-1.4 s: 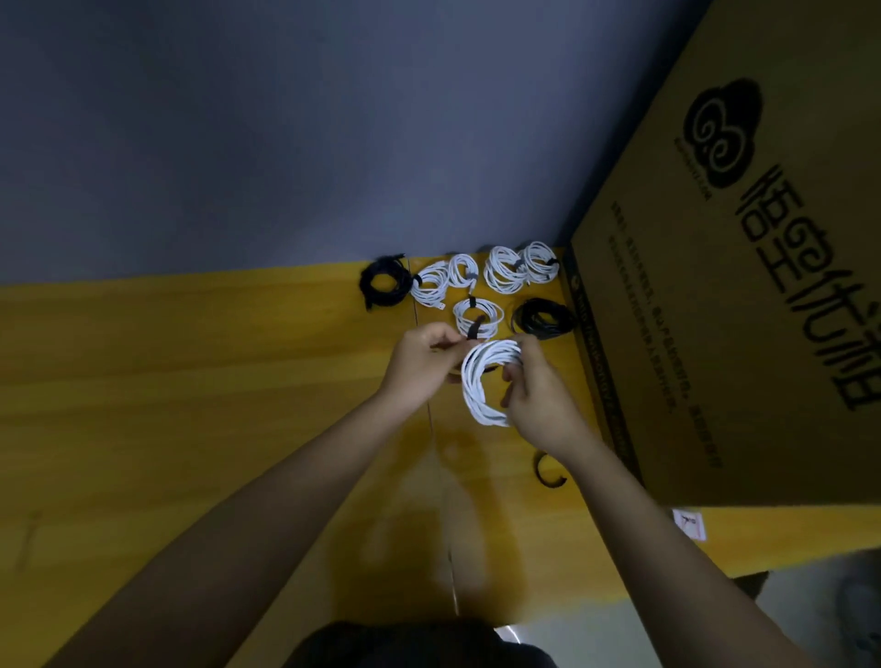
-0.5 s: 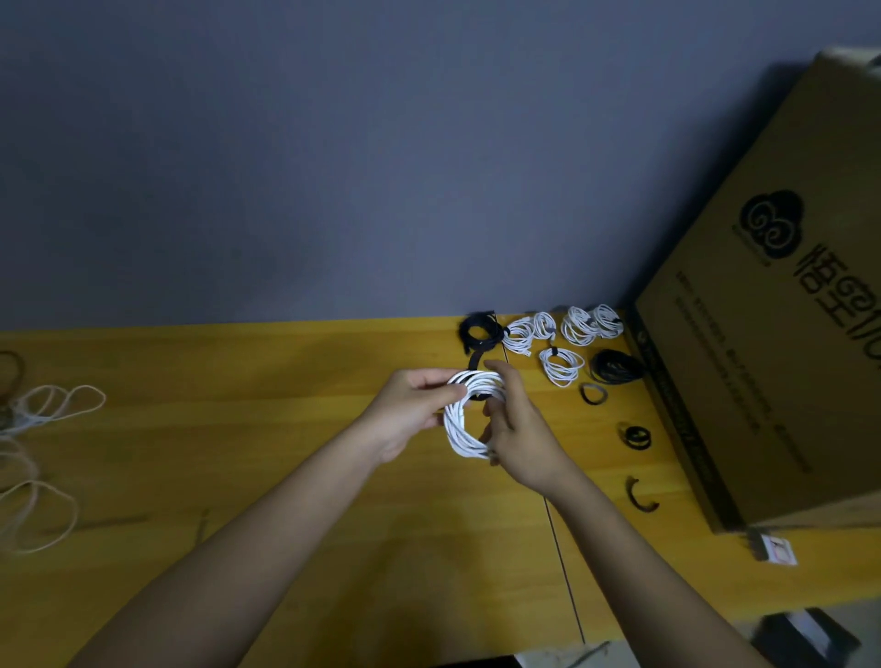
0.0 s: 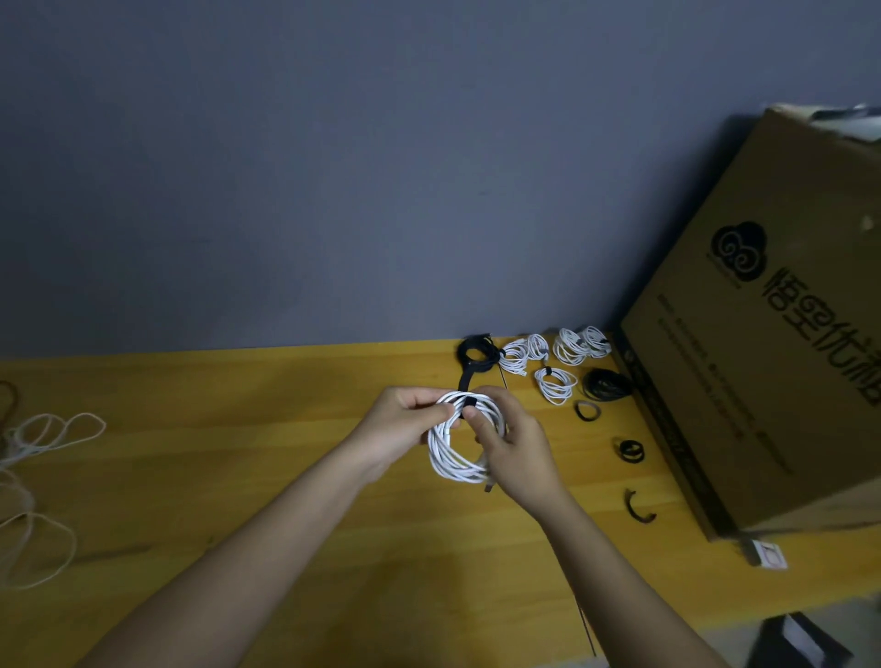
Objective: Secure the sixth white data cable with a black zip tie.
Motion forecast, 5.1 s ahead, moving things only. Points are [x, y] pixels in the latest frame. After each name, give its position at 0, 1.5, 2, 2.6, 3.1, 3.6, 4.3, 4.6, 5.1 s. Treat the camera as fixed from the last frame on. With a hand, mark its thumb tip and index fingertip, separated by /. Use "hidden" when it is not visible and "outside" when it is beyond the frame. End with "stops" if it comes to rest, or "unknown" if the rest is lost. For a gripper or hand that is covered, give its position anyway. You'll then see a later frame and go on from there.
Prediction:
coiled white data cable: [464, 437] [479, 442] [479, 425] [487, 398] [499, 405] [523, 431] [573, 428] [578, 429] [551, 394]
black cable tie: [467, 388] [507, 387] [499, 382] [500, 362] [512, 370] [532, 400] [586, 393] [585, 396] [543, 379]
left hand: [455, 409]/[470, 396] [492, 405]/[490, 389] [492, 384]/[484, 375] [491, 352]/[490, 347] [504, 346]/[501, 361] [536, 385]/[531, 405] [574, 396]/[564, 378] [573, 398]/[569, 393] [530, 376]/[533, 385]
right hand: [465, 408]/[464, 401] [505, 391]/[499, 395] [503, 384]/[498, 384] [494, 380]/[507, 358] [507, 386]/[516, 364] [519, 417]/[544, 395] [573, 408]/[584, 403] [576, 407]/[588, 406] [588, 387]/[586, 383]

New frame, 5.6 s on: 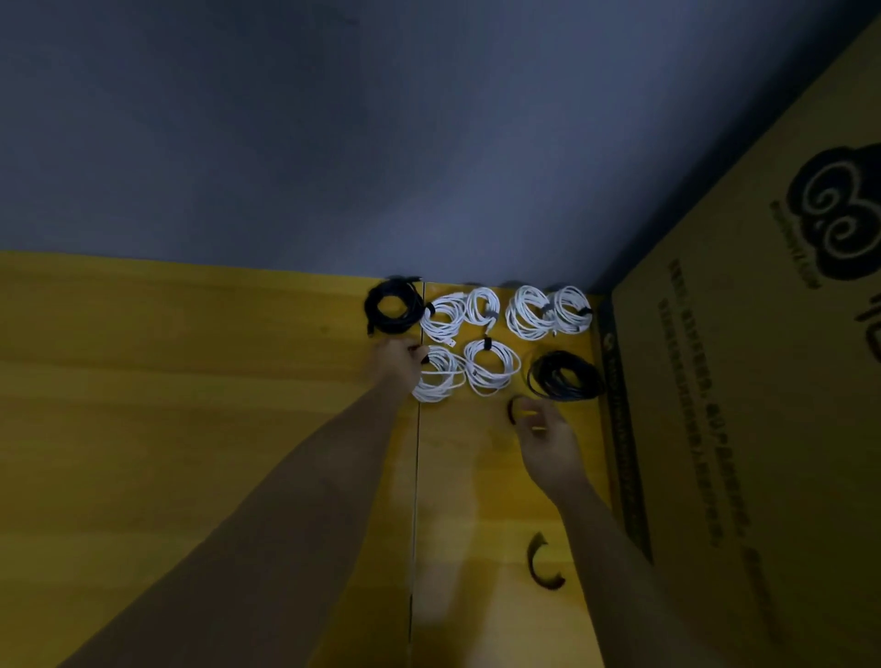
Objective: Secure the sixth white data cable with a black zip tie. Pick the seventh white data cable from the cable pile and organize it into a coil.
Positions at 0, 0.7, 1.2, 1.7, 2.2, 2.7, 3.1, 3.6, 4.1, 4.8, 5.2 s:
black cable tie: [424, 358] [396, 369] hidden hidden hidden hidden hidden hidden hidden hidden hidden
left hand: [425, 346]/[425, 356] [226, 378]/[227, 378] outside outside outside outside outside unknown
right hand: [523, 415]/[522, 402] [396, 398]/[392, 387] outside outside outside outside outside unknown

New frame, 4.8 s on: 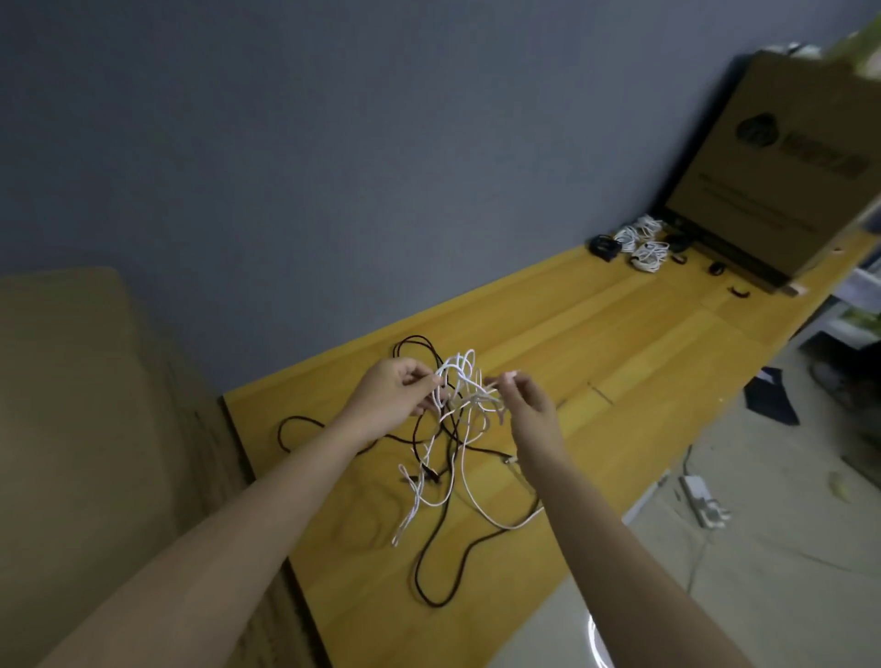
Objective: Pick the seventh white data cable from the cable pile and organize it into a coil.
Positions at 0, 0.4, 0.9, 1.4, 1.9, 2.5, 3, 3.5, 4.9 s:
loose white data cable: [465, 383] [497, 387] [491, 400] [440, 395] [453, 403] [492, 389] [506, 393] [459, 403] [502, 412]
left hand: [437, 376]/[441, 386] [421, 375]/[424, 382] [477, 392]/[487, 369] [428, 339]/[439, 344] [439, 347]/[451, 357] [452, 359]/[455, 345] [470, 367]/[460, 401] [455, 353]/[477, 352] [431, 341]/[436, 368]
right hand: [500, 374]/[491, 386] [610, 349]/[599, 353] [532, 350]/[533, 361] [441, 442]/[448, 431] [491, 418]/[495, 391] [507, 382]/[499, 384] [525, 375]/[518, 382] [458, 467]/[467, 470] [581, 454]/[581, 464]

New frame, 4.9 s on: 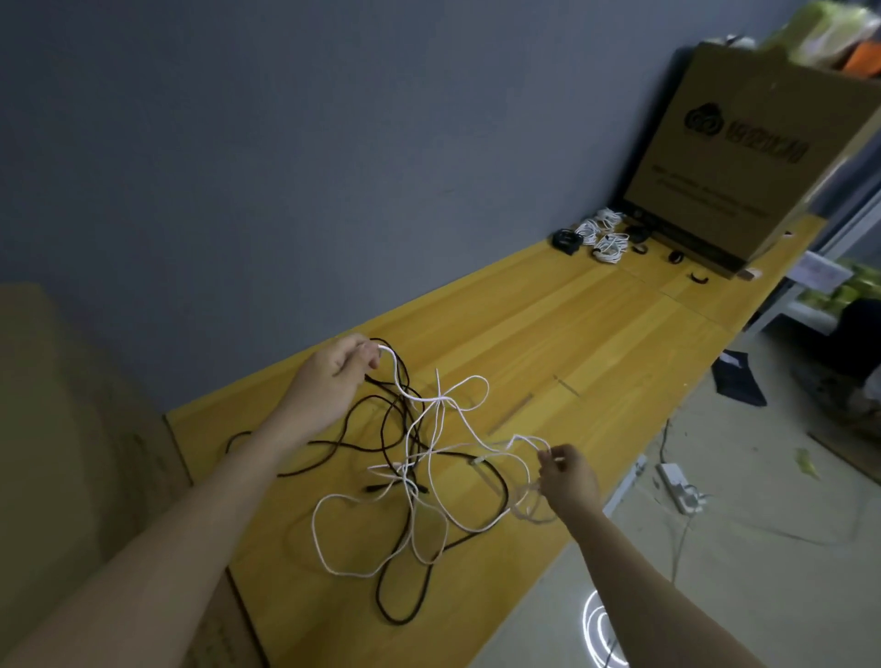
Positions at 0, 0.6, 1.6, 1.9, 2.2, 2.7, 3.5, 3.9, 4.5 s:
loose white data cable: [454, 410] [420, 400] [405, 426] [462, 403] [441, 389] [415, 386] [393, 375] [385, 351] [377, 356]
left hand: [367, 339]/[374, 367] [410, 362]/[417, 397] [421, 371]/[429, 351] [457, 395]/[460, 447] [429, 373]/[428, 405] [426, 375]/[433, 396] [384, 365]/[371, 377] [365, 342]/[359, 368] [388, 348]/[384, 369]
right hand: [542, 449]/[542, 460] [413, 439]/[407, 460] [438, 495]/[428, 479] [493, 386]/[505, 388] [461, 412]/[450, 425] [407, 522]/[399, 509] [530, 413]/[520, 410] [516, 431]/[514, 427] [460, 422]/[447, 450]

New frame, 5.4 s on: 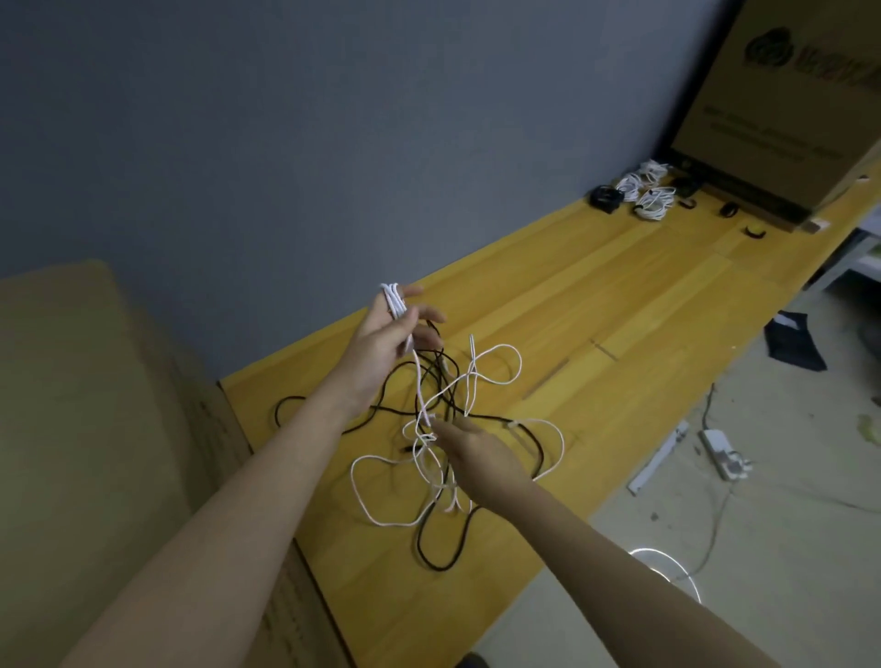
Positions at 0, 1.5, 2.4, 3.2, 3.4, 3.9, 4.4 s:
loose white data cable: [399, 314] [436, 316] [437, 353] [402, 321] [410, 320] [414, 330] [443, 318]
thin loose white cable: [434, 455] [434, 455] [434, 455] [434, 455] [434, 455] [434, 455] [506, 410]
left hand: [412, 309]/[425, 294] [412, 298]/[419, 333] [472, 370]/[460, 366] [419, 320]/[413, 337] [425, 320]/[423, 343] [429, 323]/[429, 349] [438, 307]/[434, 342]
right hand: [446, 442]/[424, 418] [508, 347]/[491, 354] [566, 389]/[539, 388] [527, 349]/[516, 331] [538, 359]/[514, 352] [548, 309]/[534, 307] [489, 305]/[491, 313]

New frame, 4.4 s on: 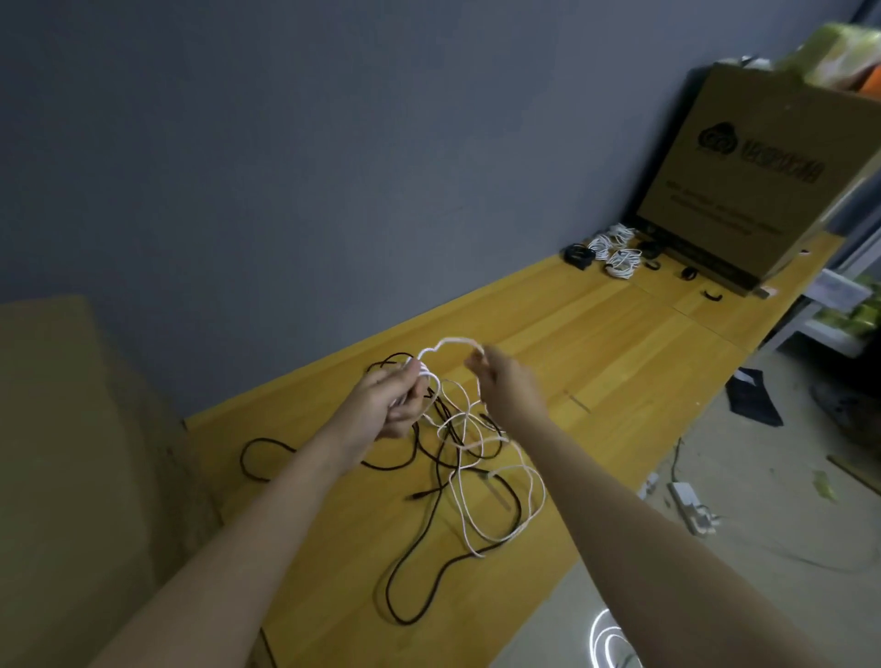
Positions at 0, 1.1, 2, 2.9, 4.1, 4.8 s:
loose white data cable: [425, 369] [427, 403] [383, 355] [426, 374] [438, 418] [401, 385]
thin loose white cable: [485, 466] [482, 482] [480, 366] [477, 475] [487, 447] [487, 447]
left hand: [421, 360]/[416, 394] [454, 412]/[417, 427] [410, 344]/[395, 378] [417, 360]/[405, 391] [478, 419]/[440, 438] [405, 355]/[412, 384]
right hand: [470, 357]/[471, 364] [496, 399]/[509, 406] [545, 276]/[530, 265] [468, 382]/[478, 394] [448, 453]/[464, 466] [506, 462]/[504, 459]

